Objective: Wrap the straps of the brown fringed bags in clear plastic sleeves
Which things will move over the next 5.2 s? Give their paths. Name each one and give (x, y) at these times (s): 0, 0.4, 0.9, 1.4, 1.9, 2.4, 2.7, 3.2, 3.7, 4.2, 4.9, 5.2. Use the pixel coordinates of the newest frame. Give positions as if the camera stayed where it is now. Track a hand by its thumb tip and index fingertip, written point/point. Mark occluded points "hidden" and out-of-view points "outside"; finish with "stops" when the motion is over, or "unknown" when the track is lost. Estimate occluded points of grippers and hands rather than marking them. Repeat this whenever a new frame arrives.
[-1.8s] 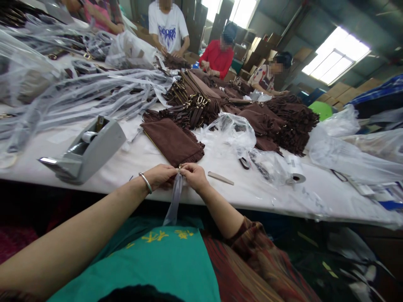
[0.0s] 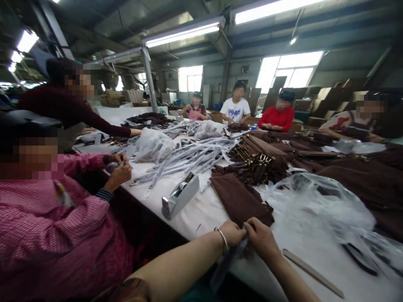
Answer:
brown bag strap in clear plastic sleeve: (229, 258) (231, 253) (231, 253) (232, 251) (236, 253) (233, 253) (231, 257) (233, 258) (238, 258) (238, 257) (236, 255) (234, 249)
left hand: (251, 232)/(247, 236) (247, 232)/(248, 234) (246, 231)/(247, 235) (246, 228)/(247, 230) (256, 239)/(249, 236) (255, 240)/(248, 238) (250, 242)/(246, 239) (246, 232)/(243, 231) (243, 232)/(245, 234) (243, 232)/(246, 235) (242, 234)/(237, 233) (236, 258)/(231, 253)
right hand: (246, 222)/(246, 227) (255, 224)/(251, 224) (245, 228)/(244, 228) (251, 230)/(252, 227) (251, 233)/(251, 237) (249, 235)/(256, 234) (254, 231)/(251, 226) (249, 230)/(244, 227) (248, 232)/(244, 229) (248, 232)/(243, 229) (246, 229)/(244, 228) (243, 223)/(242, 224)

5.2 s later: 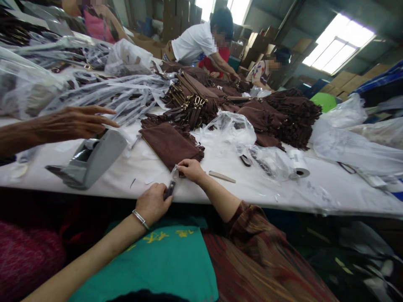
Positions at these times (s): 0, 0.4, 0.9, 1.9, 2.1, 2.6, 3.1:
brown bag strap in clear plastic sleeve: (169, 191) (165, 196) (156, 193) (151, 188) (154, 191) (165, 197) (162, 197)
left hand: (171, 197)/(166, 195) (174, 189)/(171, 190) (168, 184)/(167, 186) (163, 177)/(161, 178) (167, 182)/(165, 183) (175, 188)/(173, 193) (175, 183)/(172, 187)
right hand: (176, 167)/(177, 169) (179, 163)/(180, 165) (180, 166)/(184, 168) (178, 167)/(180, 165) (181, 167)/(179, 164) (172, 178)/(177, 187) (178, 180)/(173, 177)

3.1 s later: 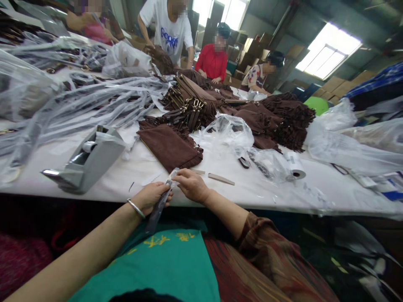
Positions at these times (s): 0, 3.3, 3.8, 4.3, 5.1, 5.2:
brown bag strap in clear plastic sleeve: (162, 200) hidden hidden (169, 181) (165, 189) (165, 189)

